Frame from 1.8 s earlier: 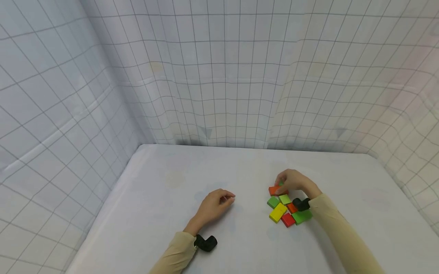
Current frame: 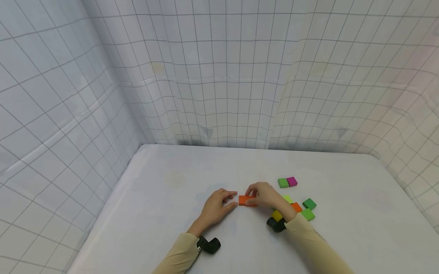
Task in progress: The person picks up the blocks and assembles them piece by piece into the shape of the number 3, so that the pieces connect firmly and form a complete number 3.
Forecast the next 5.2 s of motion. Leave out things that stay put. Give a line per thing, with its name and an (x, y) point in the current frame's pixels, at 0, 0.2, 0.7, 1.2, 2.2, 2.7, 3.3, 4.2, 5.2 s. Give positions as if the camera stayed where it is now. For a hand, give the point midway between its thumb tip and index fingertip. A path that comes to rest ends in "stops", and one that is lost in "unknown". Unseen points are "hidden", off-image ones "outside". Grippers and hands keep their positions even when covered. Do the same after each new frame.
green square block: (274, 203) (274, 203) (274, 203) (274, 203) (269, 201) (261, 200) stops
right hand: (239, 199) (239, 200) (240, 199) (260, 191) (260, 203) (251, 202) (249, 202) (256, 196) (271, 185)

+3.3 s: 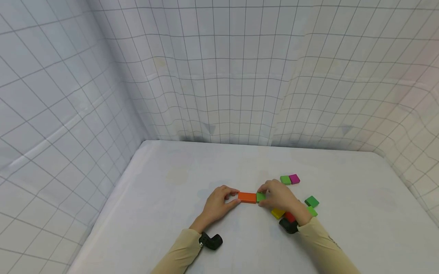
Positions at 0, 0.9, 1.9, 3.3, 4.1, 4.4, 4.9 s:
green square block: (285, 180) (285, 180) (282, 182) (261, 188) stops
right hand: (251, 199) (258, 193) (274, 183) (254, 187) (255, 186) (268, 188) (281, 197)

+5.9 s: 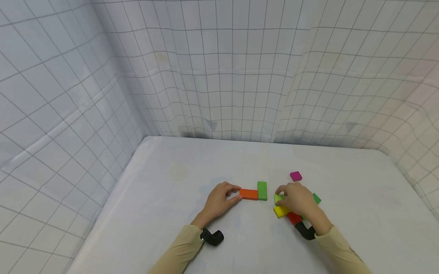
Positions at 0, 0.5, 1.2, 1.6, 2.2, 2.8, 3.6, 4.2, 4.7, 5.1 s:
pale lime square block: (279, 199) (272, 206) (263, 205) stops
yellow rectangular block: (281, 211) (281, 211) (281, 211) (281, 211) (281, 211) (286, 212) (285, 203) stops
red square block: (294, 218) (294, 218) (294, 218) (294, 218) (294, 218) (294, 218) (294, 218) (297, 220) (280, 222) (272, 219)
right hand: (269, 200) (265, 206) (259, 208) (258, 207) (286, 195) (276, 214) (277, 202) (287, 223) (272, 225) (264, 223)

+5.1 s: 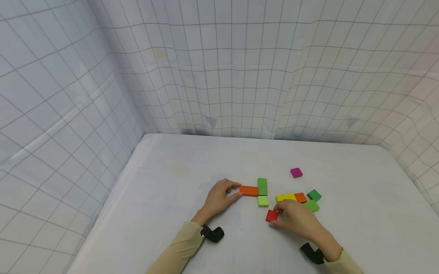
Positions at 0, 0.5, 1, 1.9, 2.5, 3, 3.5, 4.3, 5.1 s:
yellow rectangular block: (285, 198) (285, 198) (285, 198) (285, 198) (285, 199) (285, 212) (284, 226) (258, 236) (247, 224)
red square block: (272, 216) (264, 213) stops
right hand: (265, 220) (259, 218) (257, 216) (260, 215) (281, 201) (280, 213) (281, 225) (257, 236) (247, 226)

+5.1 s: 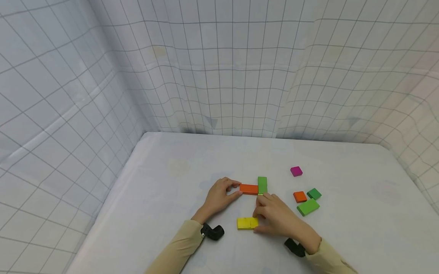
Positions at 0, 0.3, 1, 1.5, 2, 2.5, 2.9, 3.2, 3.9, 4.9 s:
right hand: (247, 226) (245, 222) (246, 219) (247, 218) (248, 219) (248, 220) (248, 220) (248, 219) (251, 214) (291, 198)

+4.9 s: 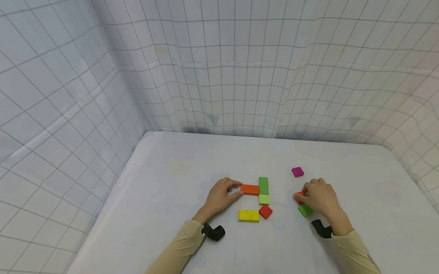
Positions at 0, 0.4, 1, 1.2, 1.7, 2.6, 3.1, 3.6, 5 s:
orange square block: (300, 197) (290, 199) (289, 211) (286, 221) (266, 237) (229, 222) (230, 215) (232, 213) (226, 205)
right hand: (292, 198) (281, 201) (281, 214) (278, 223) (259, 239) (223, 224) (225, 218) (226, 216) (221, 208)

